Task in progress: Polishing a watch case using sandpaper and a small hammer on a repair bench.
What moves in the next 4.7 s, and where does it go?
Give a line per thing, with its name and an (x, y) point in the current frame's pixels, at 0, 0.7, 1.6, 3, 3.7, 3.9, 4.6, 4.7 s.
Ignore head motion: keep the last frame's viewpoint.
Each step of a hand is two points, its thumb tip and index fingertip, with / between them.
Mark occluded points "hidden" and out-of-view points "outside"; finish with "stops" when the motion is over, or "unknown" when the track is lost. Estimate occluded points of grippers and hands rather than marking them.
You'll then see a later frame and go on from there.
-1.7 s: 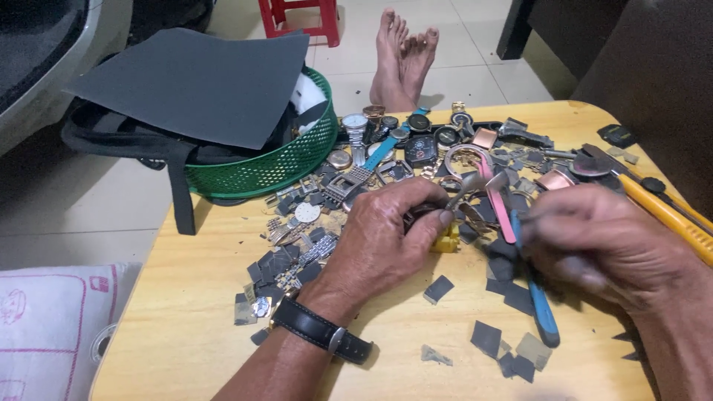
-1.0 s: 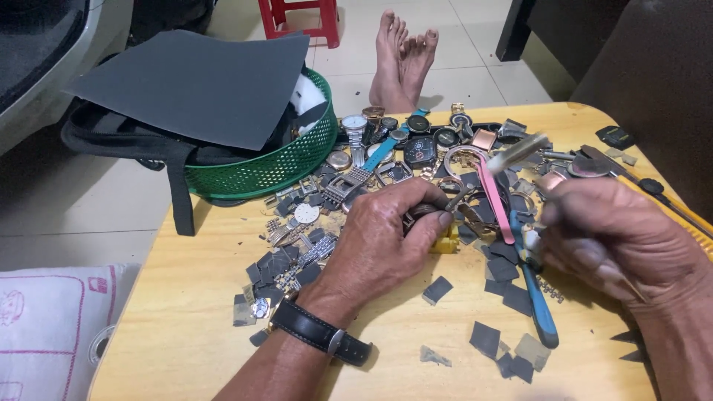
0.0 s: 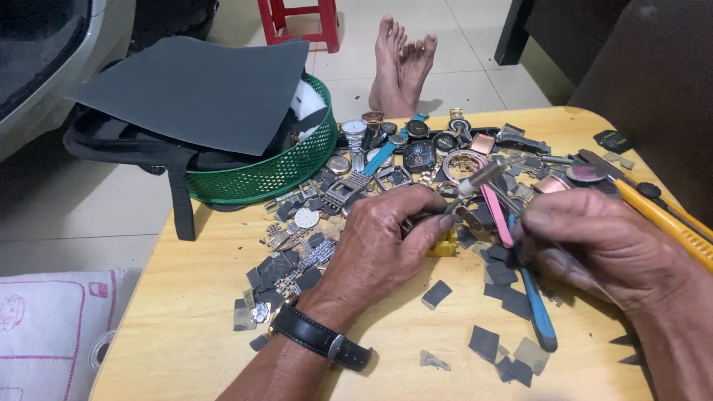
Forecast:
small steel hammer with white tip: (508, 202) (524, 192) (487, 257) stops
rose-gold watch with metal bracelet: (419, 221) (420, 217) (428, 198) (426, 210) (424, 220) (437, 221) (441, 225) (441, 225)
small metal pin punch: (452, 207) (453, 204) (429, 178) (413, 171) (445, 186) (455, 205) (459, 201) (460, 200)
left hand: (443, 221)/(447, 222) (442, 221)/(446, 220) (429, 202)/(432, 184) (425, 190)/(428, 197) (452, 223)/(451, 217) (454, 240)/(452, 211) (458, 244)/(450, 219) (458, 244)/(450, 218)
right hand: (531, 213)/(544, 240) (555, 205)/(543, 230) (492, 215)/(497, 216) (449, 211)/(446, 212) (456, 196)/(445, 201) (461, 189)/(453, 197) (468, 185)/(469, 182) (469, 184)/(466, 164)

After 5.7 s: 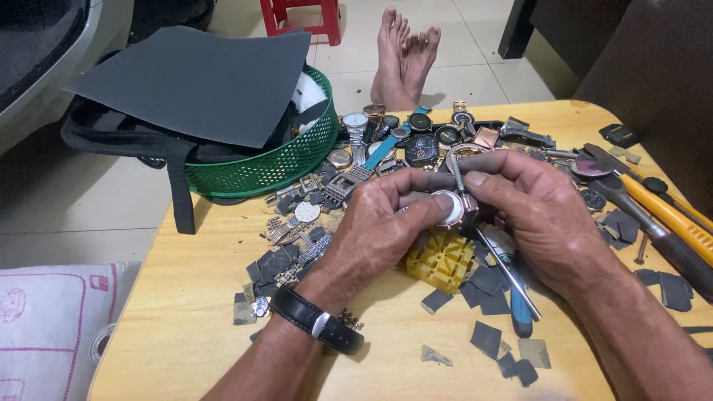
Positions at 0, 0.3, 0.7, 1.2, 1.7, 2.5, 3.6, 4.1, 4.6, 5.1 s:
rose-gold watch with metal bracelet: (448, 207) (445, 204) (448, 207) (452, 200) (445, 207) (434, 209) (490, 159) (480, 166) (468, 184) (463, 183)
yellow plastic watch band holder block: (440, 258) (440, 258) (440, 258) (440, 258) (440, 258) (440, 258) (442, 260) (395, 200) (387, 195) (379, 189)
small metal pin punch: (457, 175) (452, 171) (454, 173) (471, 156) (479, 168) hidden hidden hidden hidden hidden
left hand: (447, 212)/(450, 190) (440, 204)/(445, 178) (442, 206)/(449, 186) (447, 213)/(437, 175) (452, 216)/(454, 191) (444, 217)/(443, 200) (446, 298)/(454, 178) (419, 229)/(395, 169) (454, 205)/(428, 147) (390, 203)/(374, 150)
right hand: (474, 183)/(459, 174) (481, 187)/(471, 167) (477, 179)/(470, 166) (477, 174)/(474, 140) (478, 184)/(475, 163) (493, 166)/(487, 163) (513, 156)/(498, 159) (501, 161)/(485, 167) (481, 181)/(470, 189) (481, 176)/(466, 187)

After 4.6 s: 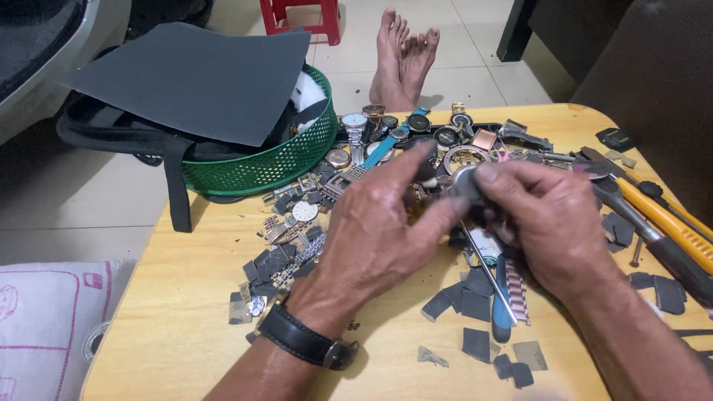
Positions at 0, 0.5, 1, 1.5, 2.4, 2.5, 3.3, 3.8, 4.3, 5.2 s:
rose-gold watch with metal bracelet: (469, 184) (463, 182) (449, 181) (426, 196) (429, 233) (429, 232) (431, 233) (431, 214) stops
yellow plastic watch band holder block: (388, 193) (380, 187) (348, 193) stops
small metal pin punch: hidden hidden hidden hidden (460, 198) (459, 198) (458, 209) (478, 192) (472, 199) (472, 205)
left hand: (455, 204)/(429, 145) (390, 201)/(375, 147) (445, 193)/(422, 163) (416, 216)/(414, 174) (446, 240)/(441, 246) (443, 240)/(440, 241) (445, 240)/(442, 249) (445, 225)/(444, 203) (446, 226)/(445, 205) (445, 227)/(444, 210)
right hand: (482, 180)/(470, 188) (482, 175)/(466, 187) (471, 186)/(463, 177) (474, 195)/(473, 161) (472, 189)/(476, 182) (469, 194)/(473, 184) (467, 199)/(472, 185) (494, 173)/(501, 177) (490, 175)/(493, 177) (485, 177)/(488, 181)

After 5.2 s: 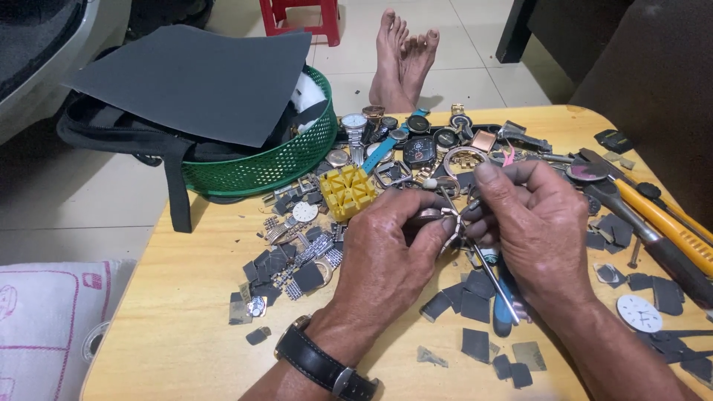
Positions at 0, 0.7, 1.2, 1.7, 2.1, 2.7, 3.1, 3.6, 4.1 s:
rose-gold watch with metal bracelet: (431, 216) (433, 222) (372, 188) (360, 171) (433, 214) (421, 216) stops
small metal pin punch: (472, 206) (463, 204) (466, 201) (468, 199) (469, 197) (460, 199) (457, 196) (460, 199) (463, 199)
left hand: (445, 228)/(445, 211) (444, 235)/(447, 224) (380, 195)/(375, 193) (377, 170)/(360, 175) (447, 219)/(429, 219) (446, 225)/(428, 223) (435, 223)/(423, 228) (439, 223)/(439, 212) (434, 227)/(429, 205)
right hand: (485, 179)/(488, 182) (474, 183)/(479, 181) (447, 202)/(443, 180) (457, 192)/(456, 180) (474, 177)/(487, 161) (474, 180)/(488, 157) (471, 181)/(479, 168) (473, 178)/(486, 170) (474, 178)/(486, 170)

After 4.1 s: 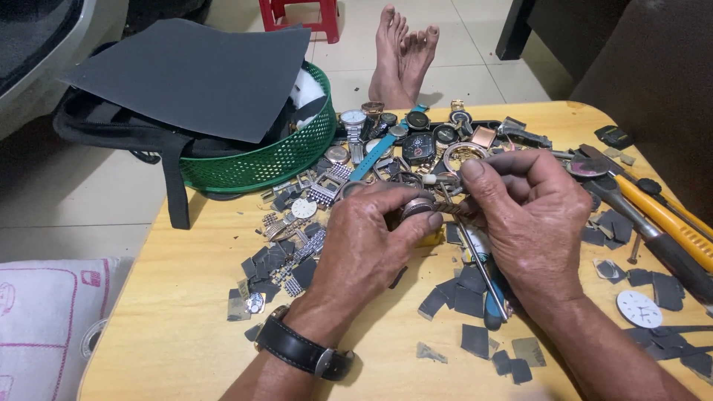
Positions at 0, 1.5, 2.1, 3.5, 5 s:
small metal pin punch: (461, 194) (471, 177) hidden (449, 201) (447, 196)
right hand: (472, 173)/(485, 164) (452, 184)/(472, 167) (464, 175)/(486, 146) (460, 188)/(461, 158) (463, 182)/(471, 162)

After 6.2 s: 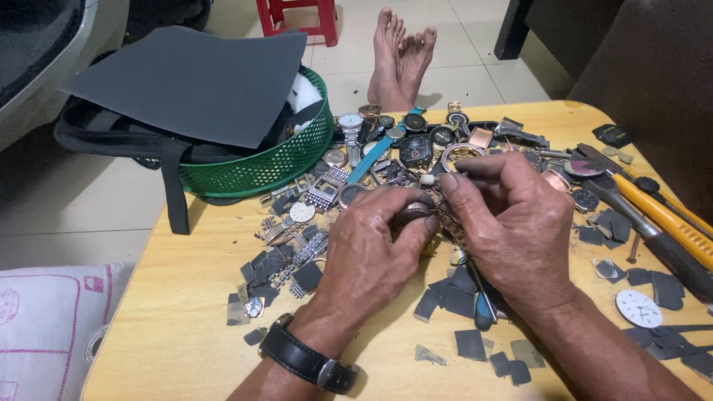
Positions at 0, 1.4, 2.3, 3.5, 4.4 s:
small metal pin punch: (442, 200) (446, 200) (448, 201) hidden (470, 179)
left hand: (427, 224)/(429, 210) (429, 226)/(436, 210) (429, 229)/(437, 216) (432, 215)/(439, 214) (417, 214)/(422, 194)
right hand: (450, 182)/(459, 168) (461, 182)/(470, 169) (463, 181)/(476, 170) (449, 189)/(459, 177) (488, 163)/(501, 151)

